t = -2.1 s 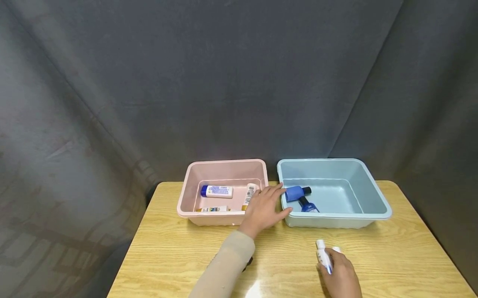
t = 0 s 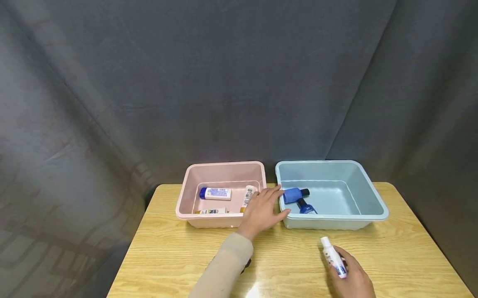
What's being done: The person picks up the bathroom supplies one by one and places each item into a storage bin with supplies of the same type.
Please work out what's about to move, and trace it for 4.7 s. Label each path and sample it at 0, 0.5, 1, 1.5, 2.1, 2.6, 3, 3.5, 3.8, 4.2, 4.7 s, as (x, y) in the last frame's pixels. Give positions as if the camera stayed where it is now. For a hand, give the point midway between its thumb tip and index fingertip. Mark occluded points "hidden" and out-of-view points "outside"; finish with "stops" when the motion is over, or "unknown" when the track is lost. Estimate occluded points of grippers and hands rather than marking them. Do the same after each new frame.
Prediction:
small white bottle with blue label: (334, 257) (340, 256) (343, 252) (342, 246) (343, 231) (339, 212) (338, 200) (337, 192) (336, 190) stops
right hand: (339, 261) (346, 259) (349, 255) (348, 248) (347, 232) (344, 212) (343, 200) (342, 193) (342, 190) (341, 186) (341, 185)

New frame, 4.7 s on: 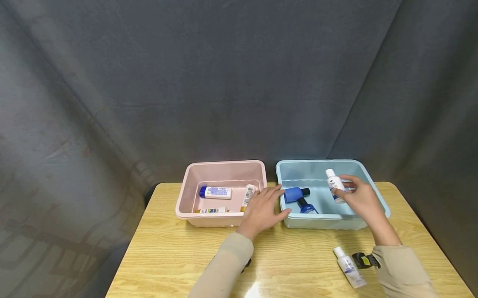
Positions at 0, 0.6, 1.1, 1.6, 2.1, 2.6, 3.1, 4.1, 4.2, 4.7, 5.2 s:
small white bottle with blue label: (336, 186) (333, 189) (331, 188) (324, 191) (325, 195) (326, 198) (327, 204) (322, 204) stops
right hand: (342, 185) (339, 187) (335, 188) (329, 189) (329, 192) (329, 193) (329, 190) (340, 190) (341, 190) (346, 191) (351, 199)

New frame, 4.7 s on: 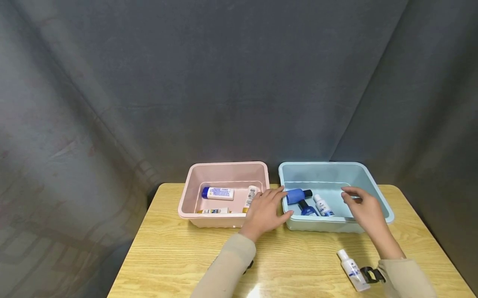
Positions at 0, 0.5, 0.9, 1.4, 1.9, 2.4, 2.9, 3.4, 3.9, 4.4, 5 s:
right hand: (349, 193) (354, 202) (361, 214) (363, 230) (367, 243) (366, 252) (362, 259) (360, 263) (355, 266) (352, 263) (350, 260)

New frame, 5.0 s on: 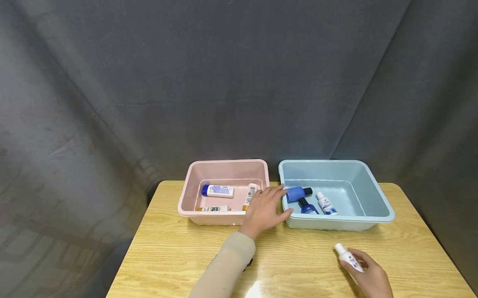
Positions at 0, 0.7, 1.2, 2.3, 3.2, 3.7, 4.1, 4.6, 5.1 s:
small white bottle with blue label: (350, 260) (352, 258) (358, 253) (371, 236) (375, 215) (375, 204) (370, 199) (367, 194) (362, 191)
right hand: (350, 258) (352, 256) (359, 250) (375, 233) (378, 212) (378, 201) (373, 195) (370, 192) (365, 189)

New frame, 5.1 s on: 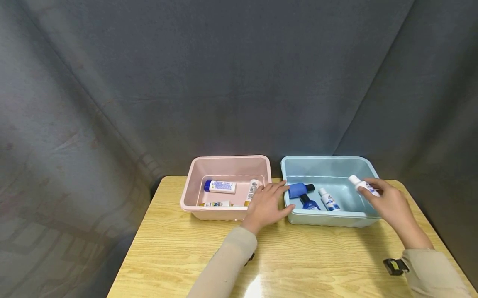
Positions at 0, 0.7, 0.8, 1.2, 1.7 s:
small white bottle with blue label: (365, 188) (359, 189) (359, 189) (356, 193) (342, 202)
right hand: (368, 185) (363, 188) stops

